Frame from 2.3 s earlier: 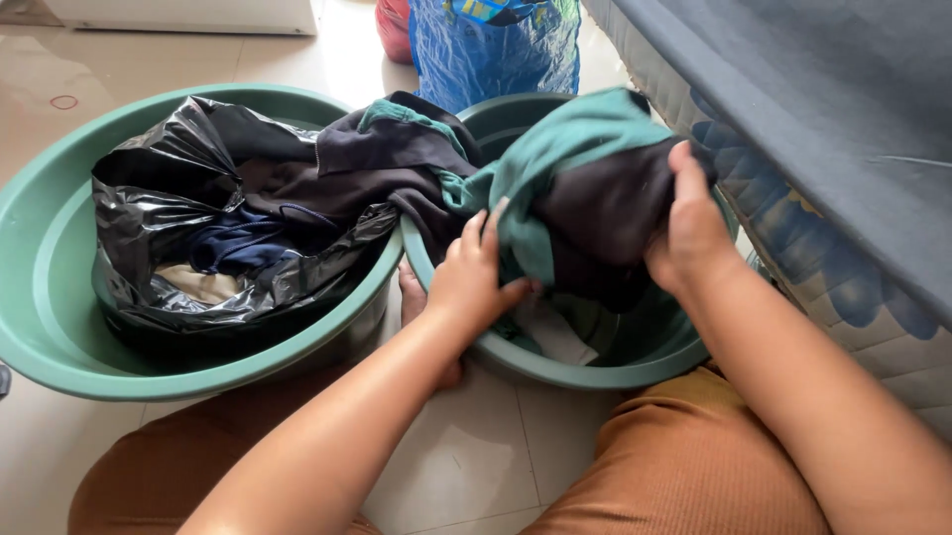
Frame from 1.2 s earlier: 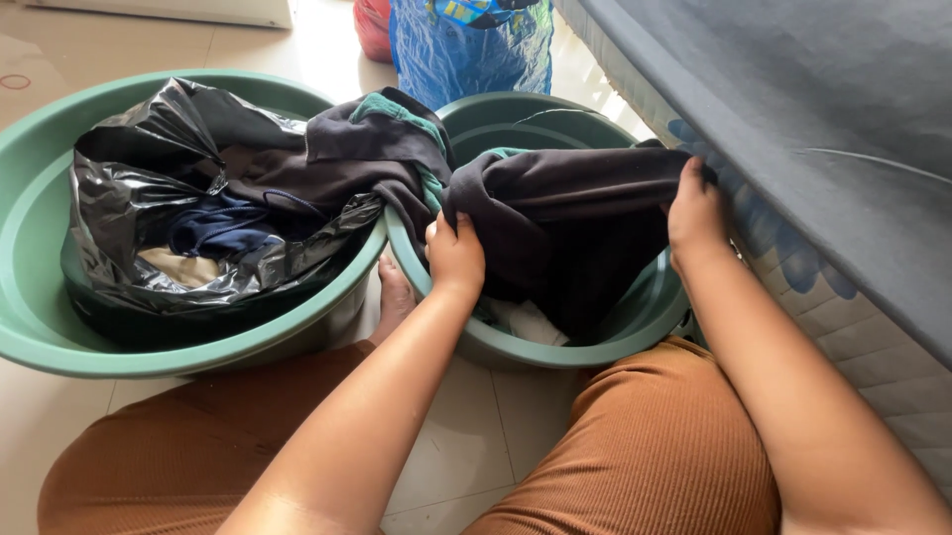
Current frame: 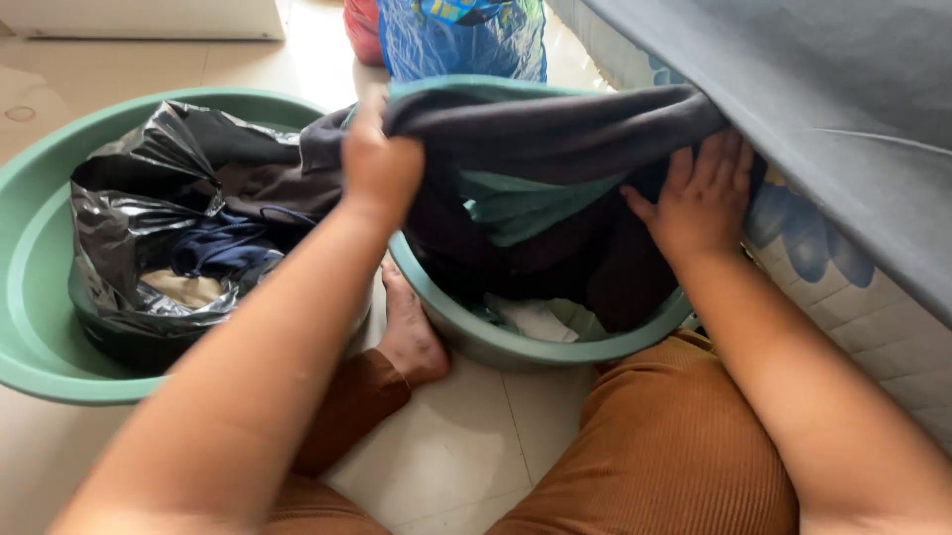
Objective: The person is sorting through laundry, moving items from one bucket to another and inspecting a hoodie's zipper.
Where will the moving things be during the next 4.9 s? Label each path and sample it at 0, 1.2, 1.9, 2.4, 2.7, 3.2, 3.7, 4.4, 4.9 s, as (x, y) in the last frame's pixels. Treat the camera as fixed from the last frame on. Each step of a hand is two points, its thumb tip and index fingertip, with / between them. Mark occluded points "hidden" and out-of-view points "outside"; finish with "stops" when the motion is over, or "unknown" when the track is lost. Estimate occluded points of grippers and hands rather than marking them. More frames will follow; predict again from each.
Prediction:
dark grey and teal zip hoodie: (498, 178) (296, 211) (274, 227) (237, 263) (231, 256) (306, 243) (366, 249) (360, 267) (349, 240)
left hand: (408, 127)/(409, 97) (420, 320)/(420, 224) (22, 247)/(31, 213) (257, 236)/(229, 173) (427, 274)/(424, 246) (402, 234)/(372, 221) (114, 145)/(106, 148) (385, 324)/(347, 237) (331, 203)/(300, 173)
right hand: (628, 183)/(688, 134) (461, 336)/(444, 267) (507, 277)/(506, 245) (435, 288)/(400, 219) (461, 182)/(483, 157) (566, 158)/(557, 131) (701, 145)/(704, 106) (551, 336)/(563, 261) (511, 271)/(521, 233)

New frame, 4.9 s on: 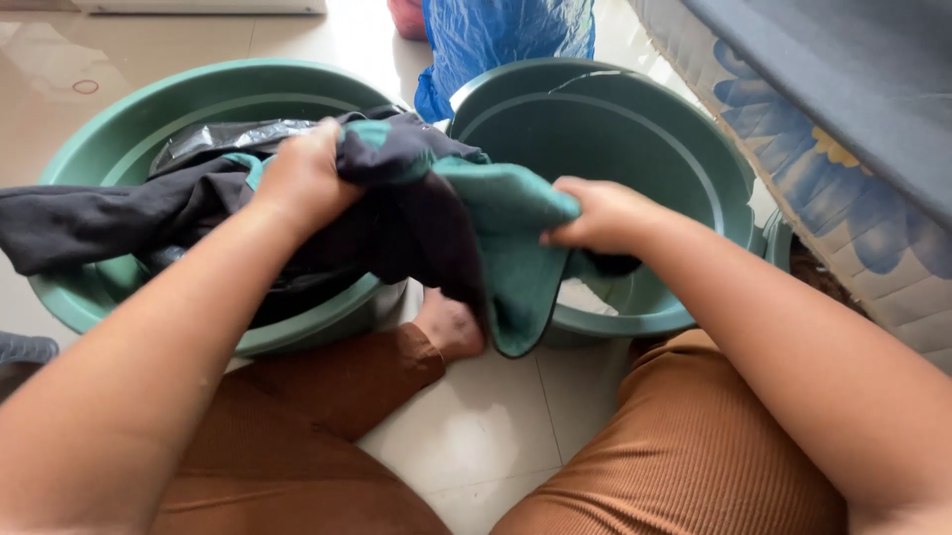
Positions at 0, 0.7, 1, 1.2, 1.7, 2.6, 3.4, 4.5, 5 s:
dark grey and teal zip hoodie: (387, 215) (434, 207) (402, 186) (396, 175) (358, 172) (459, 176) (447, 167) (387, 194) (418, 190)
left hand: (369, 179)/(340, 150) (384, 30)/(391, 22) (390, 144)/(389, 117) (388, 121)/(369, 110) (443, 155)/(435, 106) (399, 167)/(388, 117) (384, 144)/(383, 131) (411, 196)/(382, 144) (409, 196)/(388, 145)
right hand: (545, 248)/(554, 212) (769, 77)/(758, 77) (509, 270)/(454, 226) (484, 277)/(445, 215) (472, 220)/(470, 189) (813, 374)/(785, 366) outside unknown

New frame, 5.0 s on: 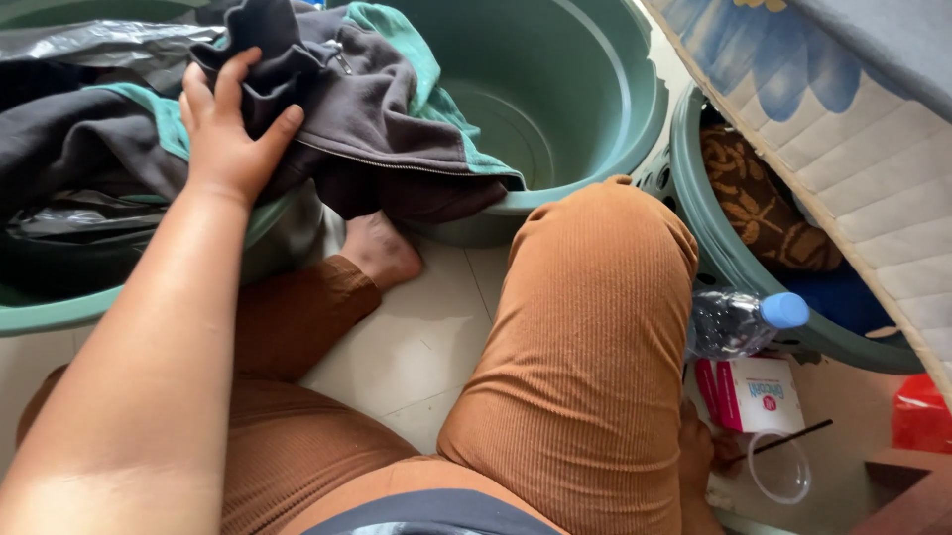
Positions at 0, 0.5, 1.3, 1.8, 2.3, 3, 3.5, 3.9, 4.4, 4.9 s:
dark grey and teal zip hoodie: (305, 111) (309, 113) (310, 119) (311, 117) (309, 116) (312, 117) (315, 118) (313, 117) (310, 115) (323, 106)
left hand: (296, 119)/(253, 58) (291, 116)/(248, 53) (288, 115)/(245, 56) (286, 114)/(244, 54) (284, 113)/(240, 53) stops
right hand: (672, 414)/(684, 400) (686, 424)/(683, 408) (704, 414)/(675, 411) (694, 409)/(686, 394) (674, 388)/(675, 372) (670, 387)/(675, 375) (675, 389)/(683, 369) (672, 394)/(679, 372) (674, 375)/(688, 349) (645, 381)/(693, 350)

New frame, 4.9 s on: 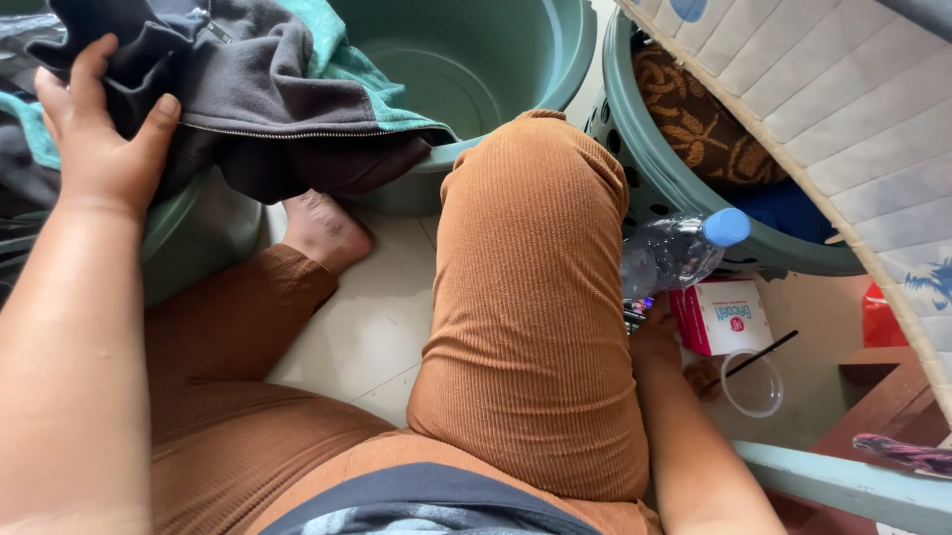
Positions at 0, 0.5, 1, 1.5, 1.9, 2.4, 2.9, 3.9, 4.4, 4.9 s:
dark grey and teal zip hoodie: (223, 97) (215, 104) (214, 102) (219, 105) (214, 103) (213, 108) (96, 134) (99, 128) (136, 141) (166, 132)
left hand: (171, 110)/(107, 44) (167, 113)/(103, 51) (170, 111)/(104, 49) (175, 113)/(112, 52) (170, 112)/(108, 51) (182, 115)/(123, 57) (148, 117)/(71, 69) (17, 72)/(37, 36) (190, 90)/(130, 40) (185, 65)/(114, 13)
right hand: (623, 333)/(667, 294) (625, 336)/(677, 315) (625, 341)/(663, 313) (630, 335)/(662, 307) (631, 342)/(676, 318) (704, 301)/(704, 291) (476, 31)/(463, 30) (212, 86)/(177, 50) (228, 122)/(209, 71) (293, 77)/(264, 8)

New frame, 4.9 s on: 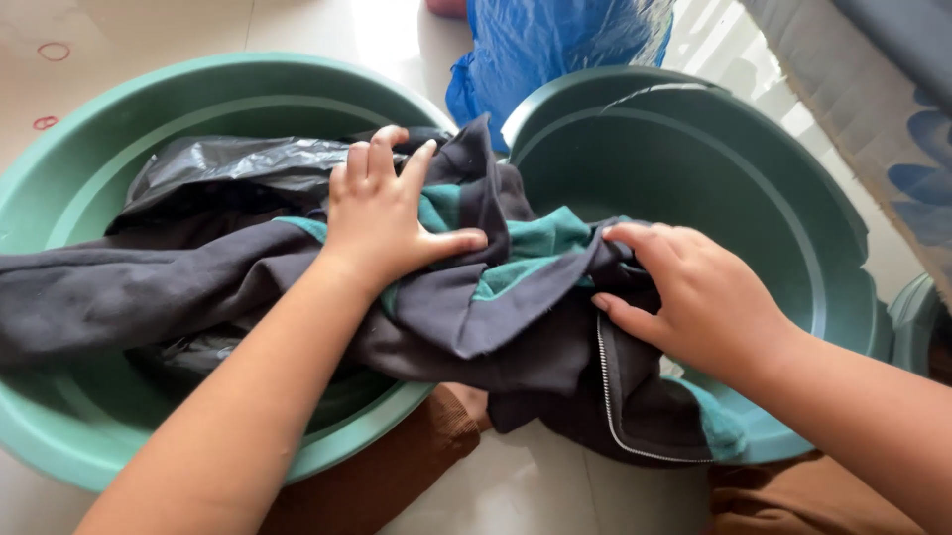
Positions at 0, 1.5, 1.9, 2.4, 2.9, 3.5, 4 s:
left hand: (477, 223)/(430, 144) (640, 283)/(603, 277) (633, 283)/(601, 265) (596, 259)/(621, 204) (602, 235)/(607, 240) (603, 224)/(620, 212) (619, 234)/(622, 231)
right hand: (601, 304)/(609, 228) (635, 293)/(617, 319) (599, 306)/(608, 297) (620, 265)/(629, 248) (636, 248)/(645, 251) (660, 242)/(641, 203) (643, 257)/(637, 241)

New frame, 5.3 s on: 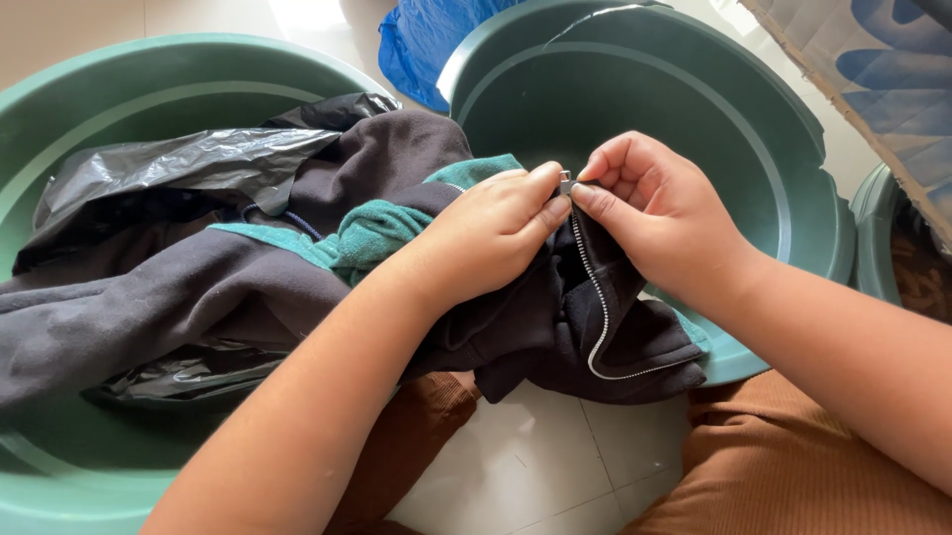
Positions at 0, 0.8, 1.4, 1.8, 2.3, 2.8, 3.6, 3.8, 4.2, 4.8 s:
dark grey and teal zip hoodie: (364, 265) (369, 265) (368, 261) (373, 258) (375, 259) (395, 266) (379, 286) (408, 283) (430, 285) (469, 288)
left hand: (565, 203)/(547, 207) (584, 224)/(581, 214) (571, 203)/(563, 201) (570, 215)/(576, 210) (565, 203)/(569, 195) (618, 92)/(626, 65) (662, 192)/(641, 203) (682, 206)/(644, 221) (730, 251)/(699, 272) (598, 238)/(560, 252)
right hand: (585, 199)/(588, 183) (590, 232)/(593, 241) (601, 197)/(595, 207) (602, 165)/(596, 182) (602, 131)/(591, 146) (631, 18)/(615, 31) (689, 165)/(662, 171) (680, 183)/(663, 210) (808, 99)/(769, 141) outside

